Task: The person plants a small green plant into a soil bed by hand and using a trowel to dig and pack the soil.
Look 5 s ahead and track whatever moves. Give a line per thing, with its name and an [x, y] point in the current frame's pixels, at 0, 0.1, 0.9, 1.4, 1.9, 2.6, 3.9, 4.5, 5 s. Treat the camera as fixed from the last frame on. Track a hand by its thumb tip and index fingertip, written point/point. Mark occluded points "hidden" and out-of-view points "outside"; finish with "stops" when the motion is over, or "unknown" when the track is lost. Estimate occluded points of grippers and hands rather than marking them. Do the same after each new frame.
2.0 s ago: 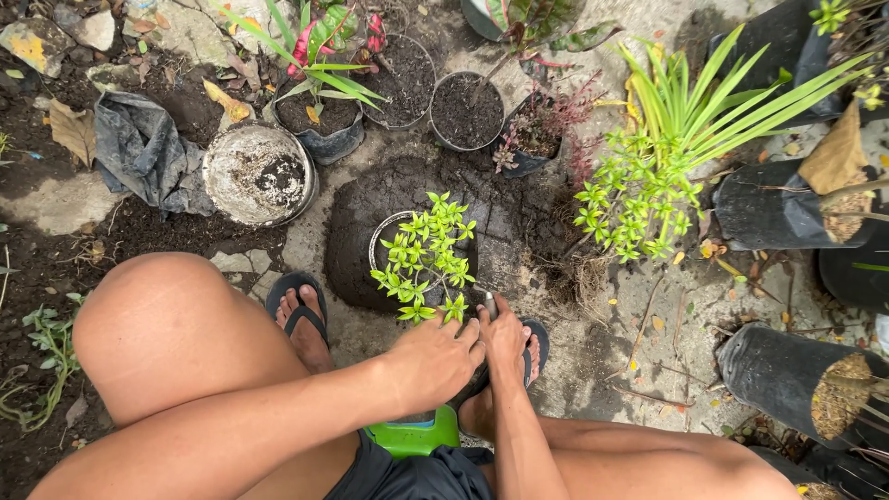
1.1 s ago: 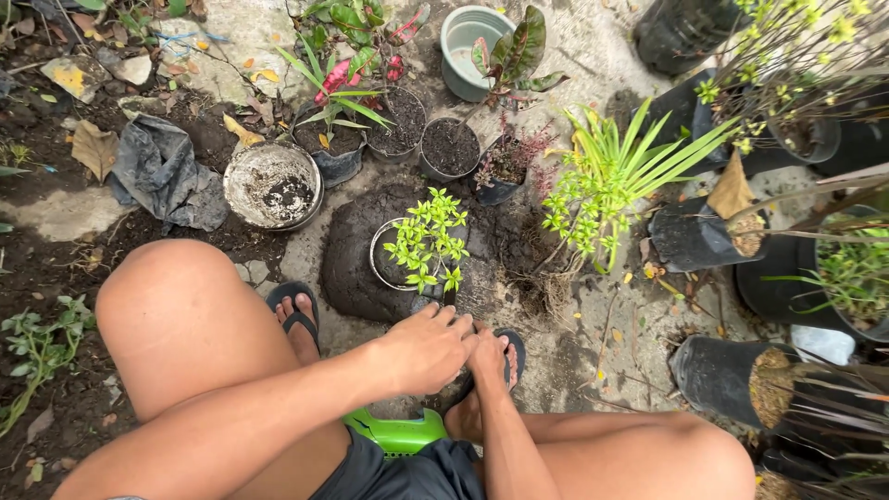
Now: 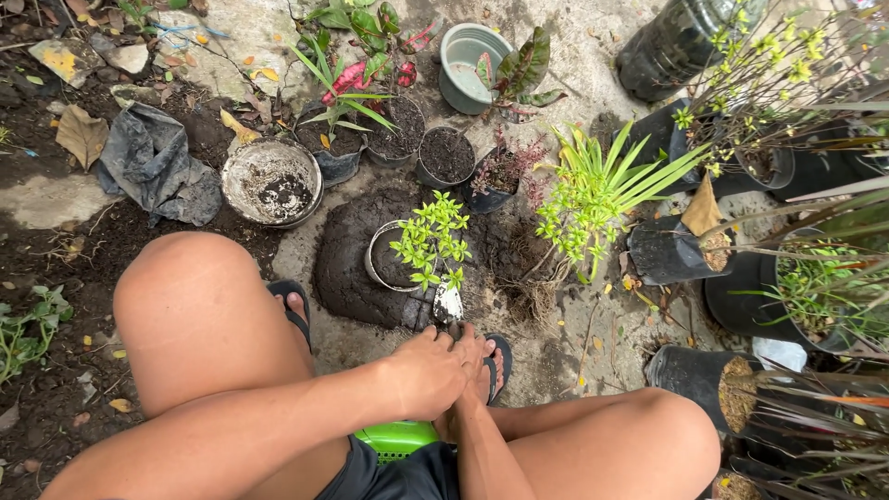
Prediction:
metal hand trowel: [449, 314] [448, 311] [457, 302] [534, 269] [534, 262] [473, 231] [464, 226] [445, 242] [459, 241]
left hand: [447, 397]/[474, 359] [445, 378]/[485, 341] [465, 375]/[474, 353] [459, 160]/[455, 133] [491, 248]/[467, 251] [439, 348]/[462, 304] [447, 340]/[465, 310] stops
right hand: [457, 331]/[463, 325] [455, 331]/[461, 324] [463, 316]/[466, 308] [562, 302]/[561, 286] [561, 282]/[557, 275] [505, 268]/[495, 246] [493, 247]/[496, 238] [480, 247]/[474, 249] [483, 237]/[483, 246]

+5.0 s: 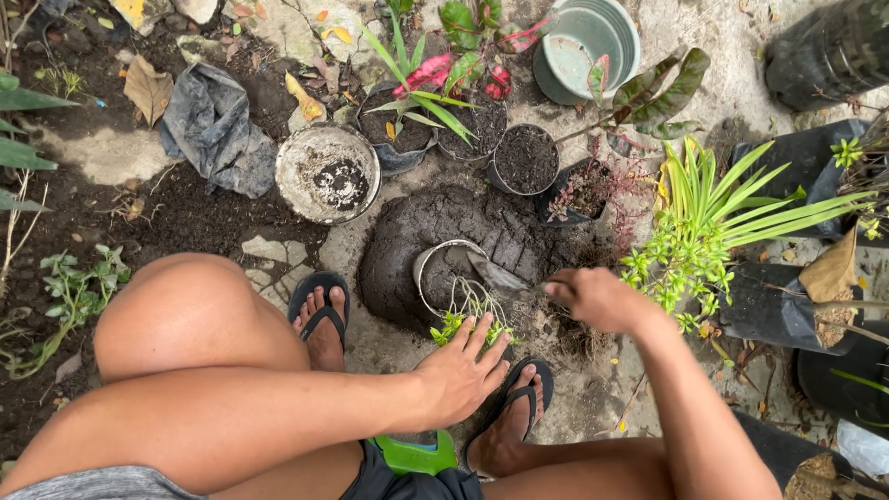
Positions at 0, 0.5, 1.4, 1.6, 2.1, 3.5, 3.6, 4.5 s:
small green plant in a white pot: [457, 289] [453, 287] [458, 286] [462, 291] [471, 297] stops
metal hand trowel: [515, 282] [498, 265] [506, 275] [520, 289] [572, 319] [503, 340] [511, 333] [466, 377]
left hand: [479, 398]/[511, 364] [482, 392]/[514, 365] [479, 392]/[514, 362] [481, 400]/[513, 361] outside/[543, 489] [468, 271]/[475, 238] [457, 264]/[455, 237] [477, 305]/[496, 295]
right hand: [545, 287]/[542, 291] [532, 271]/[527, 260] [532, 279]/[556, 307] [544, 298]/[547, 314] [606, 345]/[606, 339] [520, 398]/[525, 376] [513, 392]/[520, 370] [477, 428]/[483, 424]

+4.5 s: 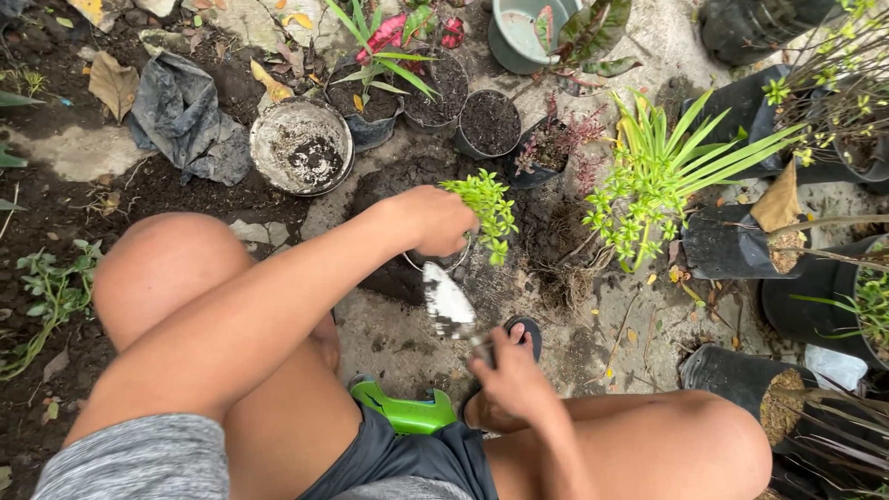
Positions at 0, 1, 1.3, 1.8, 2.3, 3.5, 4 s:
small green plant in a white pot: [456, 233] [449, 215] [446, 216] [446, 218] [444, 216] [451, 229] [446, 238]
metal hand trowel: [457, 315] [421, 219] [423, 226] [442, 308] [462, 310] [534, 235] [516, 284]
left hand: [460, 237]/[476, 231] [482, 244]/[470, 254] [489, 238]/[477, 255] [488, 243]/[480, 255] [479, 248]/[476, 256] [391, 201]/[381, 200] [393, 234]/[386, 228]
right hand: [472, 359]/[477, 357] [395, 276]/[397, 264] [402, 292]/[405, 281] [423, 316]/[440, 292] [453, 327]/[453, 300] [558, 244]/[552, 233] [555, 261]/[543, 259]

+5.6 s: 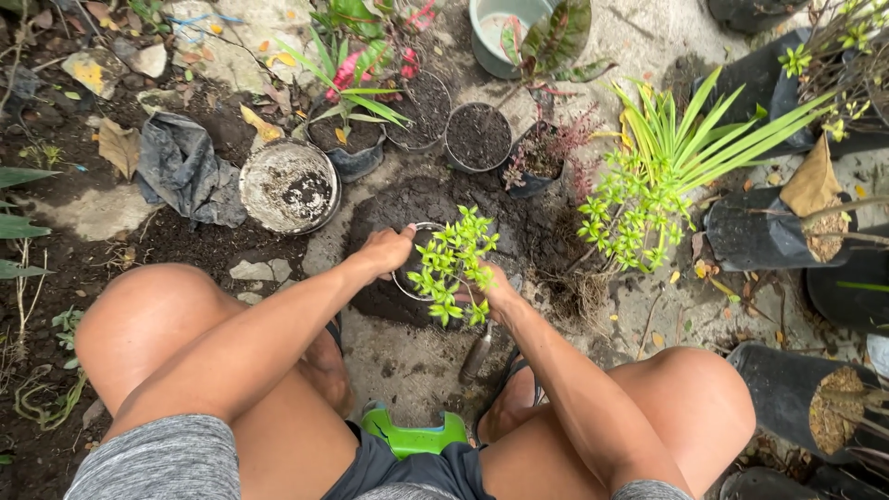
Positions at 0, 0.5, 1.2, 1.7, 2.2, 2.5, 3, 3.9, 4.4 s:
small green plant in a white pot: [439, 262] [462, 214] [800, 257] [847, 435] [659, 382] [648, 384] [648, 372] stops
left hand: [417, 227]/[395, 250] [437, 174]/[412, 197] [756, 208]/[724, 225] [853, 397]/[798, 387] [663, 369]/[634, 360] [658, 373]/[636, 361] [691, 346]/[677, 344] [251, 78]/[245, 113] [273, 161]/[247, 153]
right hand: [471, 252]/[462, 274] [501, 201]/[476, 215] [824, 299]/[804, 279] [880, 466]/[842, 444] [678, 407]/[673, 407] [652, 396]/[653, 402] [605, 406]/[592, 412] [441, 184]/[454, 197] [462, 251]/[475, 263]

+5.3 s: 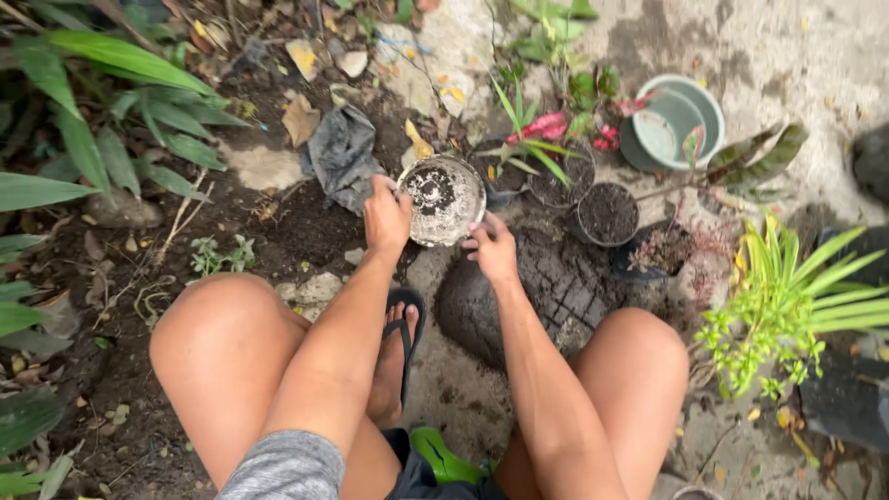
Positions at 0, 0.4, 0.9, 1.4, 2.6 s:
empty dirt-stained white pot: [440, 200] [502, 201] [635, 304] [637, 384] [518, 296]
left hand: [403, 199]/[396, 191] [455, 188]/[458, 168] [626, 276]/[651, 265] [625, 371]/[641, 358] [488, 296]/[478, 271]
right hand: [472, 225]/[483, 215] [549, 216]/[554, 222] [613, 296]/[616, 288] [587, 369]/[590, 374] [551, 414]/[560, 426]

